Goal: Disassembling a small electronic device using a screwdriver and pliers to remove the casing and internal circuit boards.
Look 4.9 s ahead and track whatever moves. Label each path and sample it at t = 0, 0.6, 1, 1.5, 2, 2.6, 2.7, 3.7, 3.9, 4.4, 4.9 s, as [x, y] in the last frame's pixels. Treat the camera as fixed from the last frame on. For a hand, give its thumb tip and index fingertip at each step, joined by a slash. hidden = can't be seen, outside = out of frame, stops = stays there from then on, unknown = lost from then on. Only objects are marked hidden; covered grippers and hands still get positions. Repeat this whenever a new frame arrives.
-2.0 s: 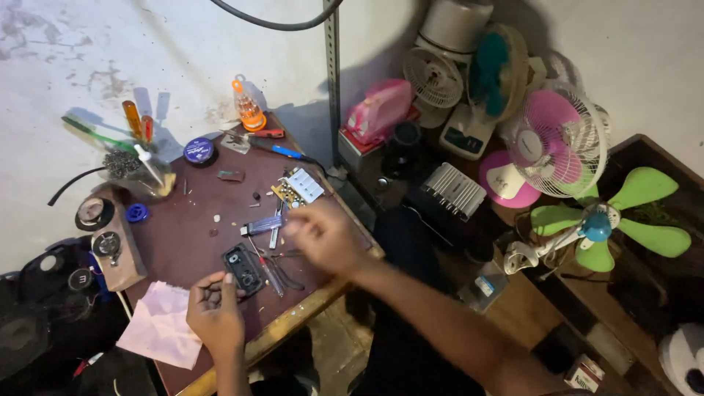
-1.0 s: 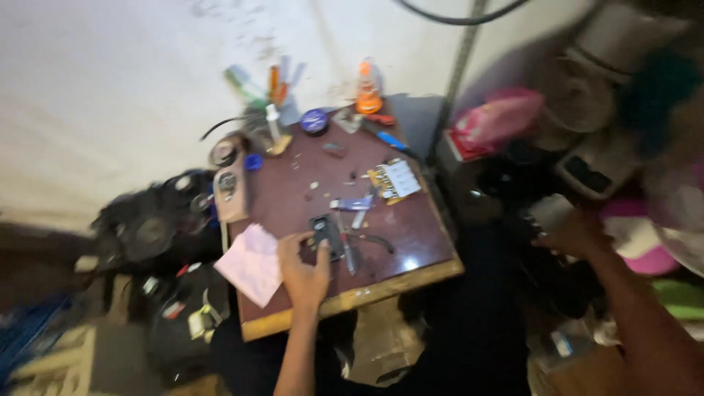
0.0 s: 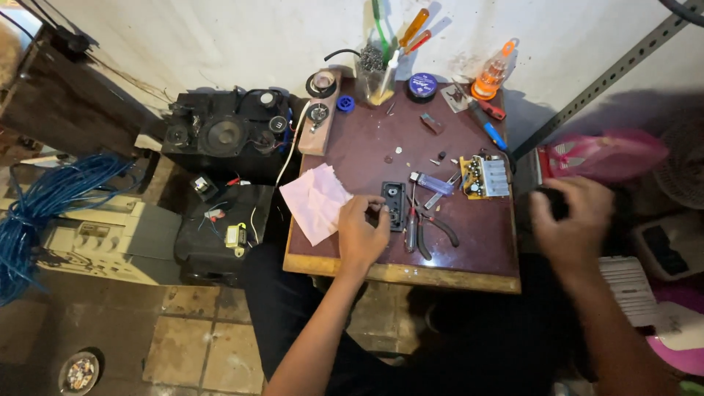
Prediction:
black plastic device casing: [393, 206] [394, 203] [434, 212] [478, 239] [472, 262] [474, 242] [478, 236] [455, 236] stops
left hand: [384, 209]/[384, 203] [369, 200]/[367, 192] [417, 233]/[423, 230] [465, 261]/[470, 259] [470, 254]/[471, 241] [464, 262]/[457, 238] [463, 266]/[461, 233] [422, 239]/[421, 221] [421, 238]/[421, 220] [419, 234]/[423, 220] [426, 243]/[425, 223]
right hand: [540, 194]/[548, 183] [402, 178]/[403, 181] [454, 189]/[451, 189] [506, 232]/[508, 213] [490, 251]/[490, 225] [499, 254]/[509, 231] [512, 256]/[497, 255] [486, 258]/[508, 225] [484, 259]/[506, 227] [484, 265]/[505, 239] [486, 256]/[505, 241]

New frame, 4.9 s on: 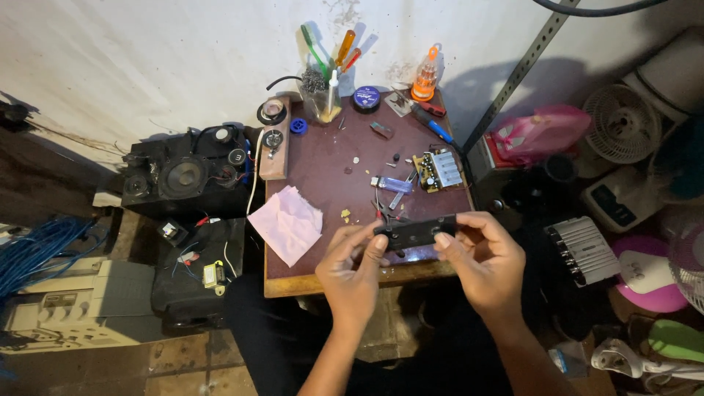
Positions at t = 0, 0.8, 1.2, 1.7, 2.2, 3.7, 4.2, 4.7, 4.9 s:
black plastic device casing: [416, 232] [412, 241] [409, 247] [411, 248] [405, 240] [336, 223] [336, 223] [334, 222] [330, 223]
small red-collared screwdriver: [380, 210] [380, 210] [380, 210] [380, 210] hidden [368, 218] [373, 230] [359, 258] [370, 240]
left hand: [382, 239]/[378, 221] [379, 230]/[376, 218] [376, 227]/[372, 216] [382, 227]/[378, 217] [378, 229]/[375, 213] [317, 201]/[349, 203] [315, 208]/[348, 203] [305, 216]/[346, 208] [298, 214]/[336, 203]
right hand: [440, 240]/[454, 223] [444, 236]/[444, 236] [429, 247]/[428, 234] [437, 240]/[431, 240] [428, 238]/[419, 242] [374, 226]/[376, 218] [386, 239]/[381, 230] [371, 267]/[366, 252] [380, 248]/[378, 237]

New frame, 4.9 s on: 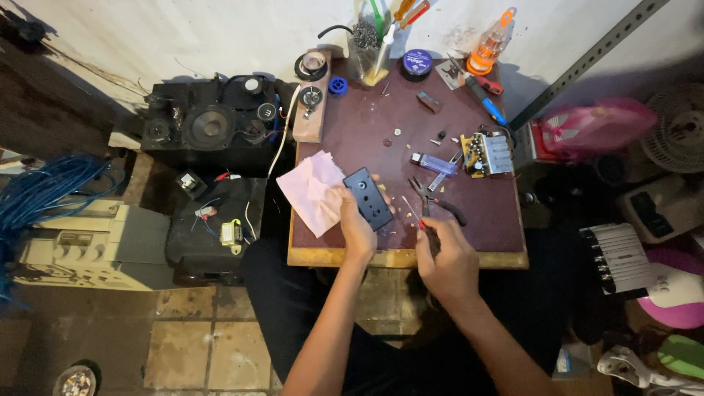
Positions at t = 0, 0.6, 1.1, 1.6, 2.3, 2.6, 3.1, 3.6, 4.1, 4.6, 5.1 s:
black plastic device casing: [368, 199] [369, 200] [373, 201] [374, 201] [376, 204] [381, 204] [393, 198] [399, 203] [405, 202] stops
flat metal tweezers: [441, 175] hidden hidden [447, 157] [458, 190] [473, 207] [450, 214] [449, 207] [423, 230] [421, 227] [419, 223]
purple lighter: [433, 163] [433, 163] [426, 155] [424, 150] stops
left hand: [336, 185]/[377, 178] [343, 185]/[379, 179] [344, 180]/[387, 184] [345, 183]/[389, 180] [349, 180]/[388, 184] [356, 180]/[398, 181] [365, 167]/[414, 189] [377, 178]/[406, 163] [399, 182]/[416, 168] stops
right hand: [421, 233]/[421, 221] [438, 193]/[436, 187] [428, 186]/[432, 182] [462, 157]/[457, 147] [465, 228]/[465, 198] [461, 238]/[460, 217] [452, 235]/[440, 223] [456, 225]/[442, 215] [425, 238]/[421, 218] [425, 231]/[422, 217] [424, 228]/[420, 214]

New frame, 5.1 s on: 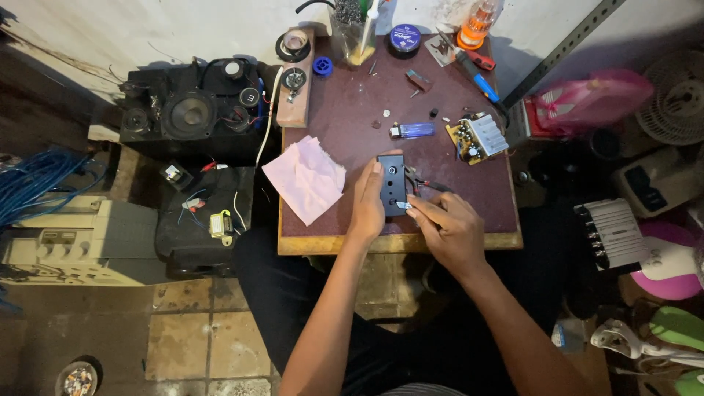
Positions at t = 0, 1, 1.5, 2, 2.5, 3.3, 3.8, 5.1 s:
black plastic device casing: [393, 185] [392, 183] [392, 184] [390, 182] [393, 183] [395, 182] [406, 183] [384, 63]
flat metal tweezers: [408, 206] [408, 205] [405, 205] [404, 205] [405, 201] [423, 212] [415, 210] [406, 74]
left hand: [383, 162]/[399, 149] [378, 162]/[396, 149] [381, 162]/[402, 155] [377, 159]/[398, 149] [379, 163]/[399, 153] [380, 163]/[404, 153] [389, 168]/[411, 159] [357, 42]/[377, 25]
right hand: [413, 210]/[409, 197] [408, 209]/[409, 197] [407, 207]/[408, 195] [408, 206]/[405, 193] [410, 203]/[408, 190] [405, 204]/[403, 194] [407, 211]/[413, 202] [405, 77]/[405, 73]

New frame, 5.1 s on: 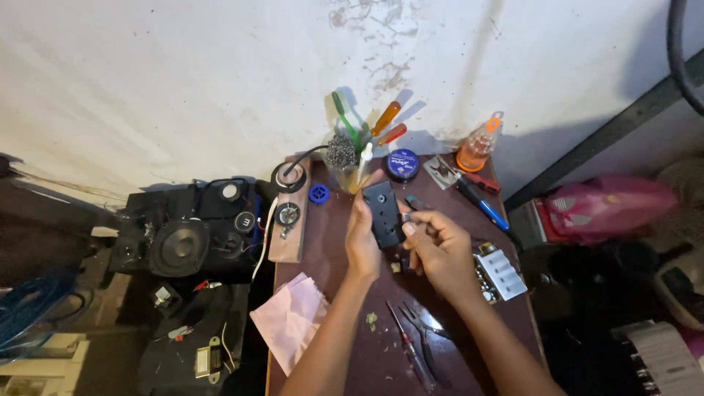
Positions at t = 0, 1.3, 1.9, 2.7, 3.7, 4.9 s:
black plastic device casing: [384, 215] [400, 206] [403, 204] [404, 204] [402, 206] [417, 217]
flat metal tweezers: [408, 222] [436, 224] [434, 221] [430, 220] [430, 215] hidden
left hand: [355, 201]/[376, 173] [403, 206]/[400, 190] [409, 204]/[400, 193] [409, 205]/[404, 199] [416, 213]/[401, 185] [387, 198]/[396, 205]
right hand: [407, 228]/[407, 219] [426, 218]/[429, 209] [426, 218]/[435, 218] [424, 220]/[433, 220] [432, 220]/[436, 214] [447, 210]/[442, 214]

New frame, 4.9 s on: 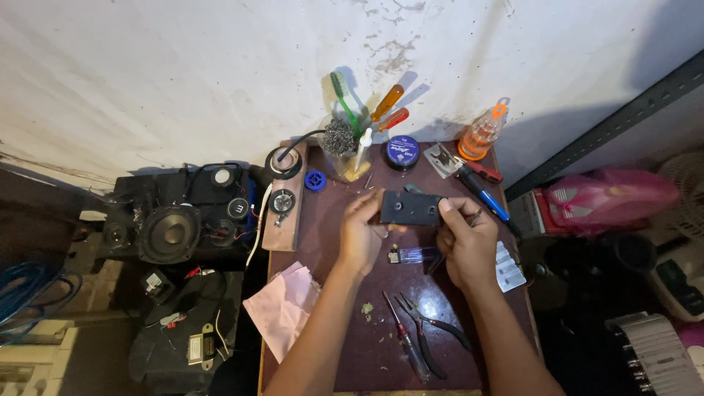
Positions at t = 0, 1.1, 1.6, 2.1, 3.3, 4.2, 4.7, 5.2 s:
black plastic device casing: [412, 209] [412, 197] [402, 198] [400, 200] [389, 195] [394, 217] [397, 213] [397, 211]
flat metal tweezers: hidden [481, 221] [470, 221] [468, 219] hidden [430, 233] [412, 225] [416, 224]
left hand: [381, 189]/[390, 196] [390, 194]/[394, 181] [381, 206]/[365, 151] [380, 210]/[377, 157] [383, 187]/[380, 176] [395, 213]/[389, 198] stops
right hand: [444, 203]/[439, 207] [447, 198]/[442, 197] [436, 209]/[445, 192] [431, 210]/[437, 193] [469, 213]/[437, 188] [427, 239]/[430, 226] [416, 232]/[418, 224] [417, 227]/[417, 220]

